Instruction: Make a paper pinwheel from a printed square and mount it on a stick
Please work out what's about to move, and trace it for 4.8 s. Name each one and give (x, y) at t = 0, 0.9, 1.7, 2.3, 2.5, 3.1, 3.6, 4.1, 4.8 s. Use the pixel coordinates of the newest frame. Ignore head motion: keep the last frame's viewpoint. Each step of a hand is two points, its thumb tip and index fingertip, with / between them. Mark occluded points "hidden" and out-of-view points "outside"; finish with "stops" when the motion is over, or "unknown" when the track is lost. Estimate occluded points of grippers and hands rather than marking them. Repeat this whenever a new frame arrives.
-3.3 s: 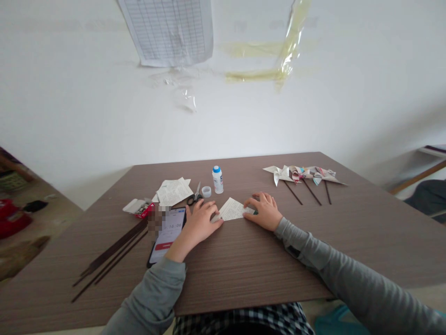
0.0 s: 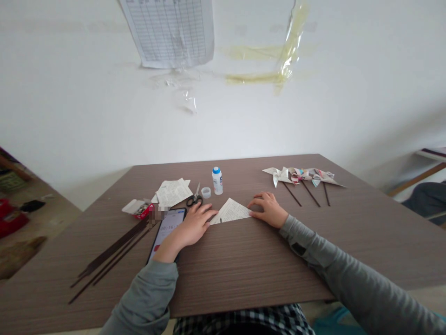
left hand: (207, 221)/(218, 214) (216, 221)/(220, 215) (215, 220)/(226, 212) (215, 220)/(226, 215) (216, 221)/(223, 219) (221, 207)/(222, 222) (220, 224)/(225, 217) (220, 222)/(226, 214) (192, 205)/(198, 206)
right hand: (249, 212)/(246, 208) (248, 212)/(242, 208) (248, 212)/(241, 206) (247, 211)/(241, 206) (248, 211)/(241, 205) (247, 214)/(248, 217) (242, 218)/(241, 216) (245, 220)/(237, 209) (245, 220)/(238, 210)

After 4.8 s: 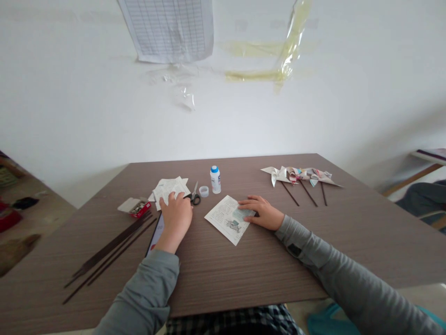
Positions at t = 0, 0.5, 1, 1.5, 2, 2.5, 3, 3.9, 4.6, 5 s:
printed paper square: (230, 219) (230, 219) (230, 219) (230, 218) (231, 220) (231, 220) (233, 219) (233, 218) (234, 219) (230, 207)
black-handled scissors: (194, 196) (194, 197) (196, 192) (208, 197) (223, 209) (225, 212) (227, 213) (248, 206) (254, 204) (258, 202)
left hand: (188, 205)/(194, 206) (188, 204)/(195, 208) (187, 198)/(194, 201) (204, 205)/(209, 211) (218, 217)/(222, 222) (219, 221)/(223, 224) (220, 224)/(224, 217) (217, 219)/(217, 217) (209, 217)/(212, 218) (205, 210)/(210, 213)
right hand: (242, 221)/(235, 210) (242, 220)/(234, 210) (241, 221)/(234, 209) (241, 220)/(234, 209) (241, 220)/(234, 209) (243, 219)/(234, 209) (242, 217)/(231, 213) (248, 207)/(253, 210) (262, 205)/(252, 203) (264, 204)/(259, 204)

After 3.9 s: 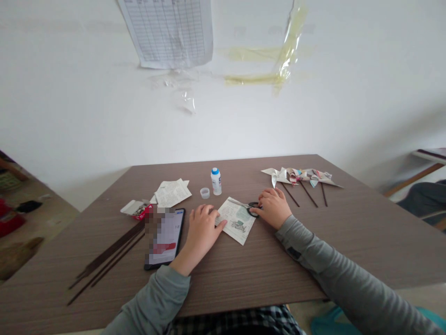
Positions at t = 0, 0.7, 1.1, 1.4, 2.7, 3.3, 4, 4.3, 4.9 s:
printed paper square: (235, 220) (236, 220) (232, 209) (229, 202) (218, 189) (217, 188) (218, 188) (219, 188) (220, 195)
black-handled scissors: (249, 207) (255, 206) (259, 203) (260, 202) (259, 213) (254, 220) stops
left hand: (219, 220)/(220, 219) (211, 219)/(214, 220) (207, 212)/(212, 215) (204, 207)/(209, 209) (196, 200)/(198, 203) (195, 200)/(197, 202) (197, 200)/(198, 202) (197, 199)/(197, 201) (228, 216)/(231, 219)
right hand: (250, 208)/(254, 211) (263, 206)/(253, 205) (265, 206)/(261, 205) (265, 204)/(260, 204) (250, 218)/(249, 213) (251, 230)/(250, 226) stops

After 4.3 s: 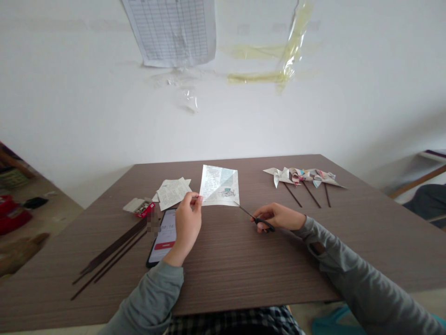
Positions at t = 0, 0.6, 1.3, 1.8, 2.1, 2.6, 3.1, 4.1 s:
printed paper square: (220, 186) (222, 193) (219, 195) (214, 180) (217, 177) (217, 177) (215, 178) (217, 182)
black-handled scissors: (256, 219) (255, 218) (253, 225) (249, 222) stops
left hand: (199, 197)/(199, 199) (229, 215)/(232, 217) (224, 206)/(218, 207) (225, 196)/(210, 198) (226, 191)/(213, 192) (226, 193)/(213, 188) (226, 194)/(213, 189) (226, 198)/(214, 192)
right hand: (253, 229)/(251, 225) (252, 229)/(250, 224) (248, 239)/(246, 230) (243, 234)/(240, 225) (240, 230)/(238, 222) stops

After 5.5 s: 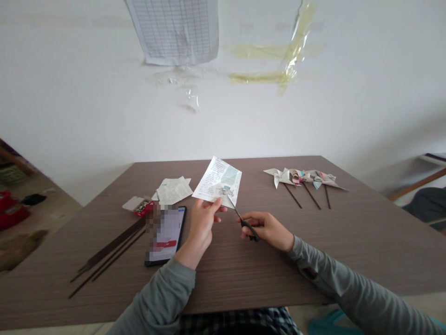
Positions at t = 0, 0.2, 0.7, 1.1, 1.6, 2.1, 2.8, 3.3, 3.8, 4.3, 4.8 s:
printed paper square: (219, 182) (219, 183) (221, 184) (221, 184) (221, 186) (223, 185) (225, 185) (226, 185) (226, 185) (227, 187) (219, 187)
left hand: (229, 197)/(217, 192) (229, 197)/(217, 195) (231, 199)/(220, 197) (231, 199)/(220, 197) (232, 201)/(221, 199) (232, 201)/(222, 199) (231, 197)/(221, 202) (229, 199)/(222, 202) (232, 199)/(222, 202) (231, 200)/(223, 202) (224, 196)/(215, 199)

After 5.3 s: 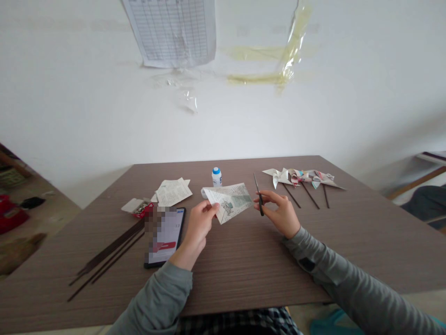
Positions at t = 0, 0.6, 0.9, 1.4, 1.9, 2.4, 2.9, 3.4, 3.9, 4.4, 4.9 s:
printed paper square: (229, 201) (235, 204) (236, 202) (238, 195) (237, 194) (236, 193) (221, 183) (211, 181) (211, 181) (214, 181) (215, 180)
black-handled scissors: (260, 198) (259, 203) (259, 203) (258, 203) (256, 203) (254, 204) (250, 206) (241, 218) (239, 225) stops
left hand: (223, 205)/(219, 208) (227, 207)/(223, 211) (230, 203)/(222, 211) (232, 207)/(226, 210) (241, 212)/(236, 210) (240, 211)/(235, 212) (226, 202)/(220, 208) (220, 197)/(211, 203) (221, 195)/(211, 202) stops
right hand: (251, 204)/(253, 196) (253, 211)/(252, 201) (250, 209)/(253, 200) (246, 208)/(254, 200) (243, 210)/(252, 202) (241, 211)/(250, 203) (243, 212)/(243, 205) (237, 224)/(234, 224) (233, 233)/(231, 230) stops

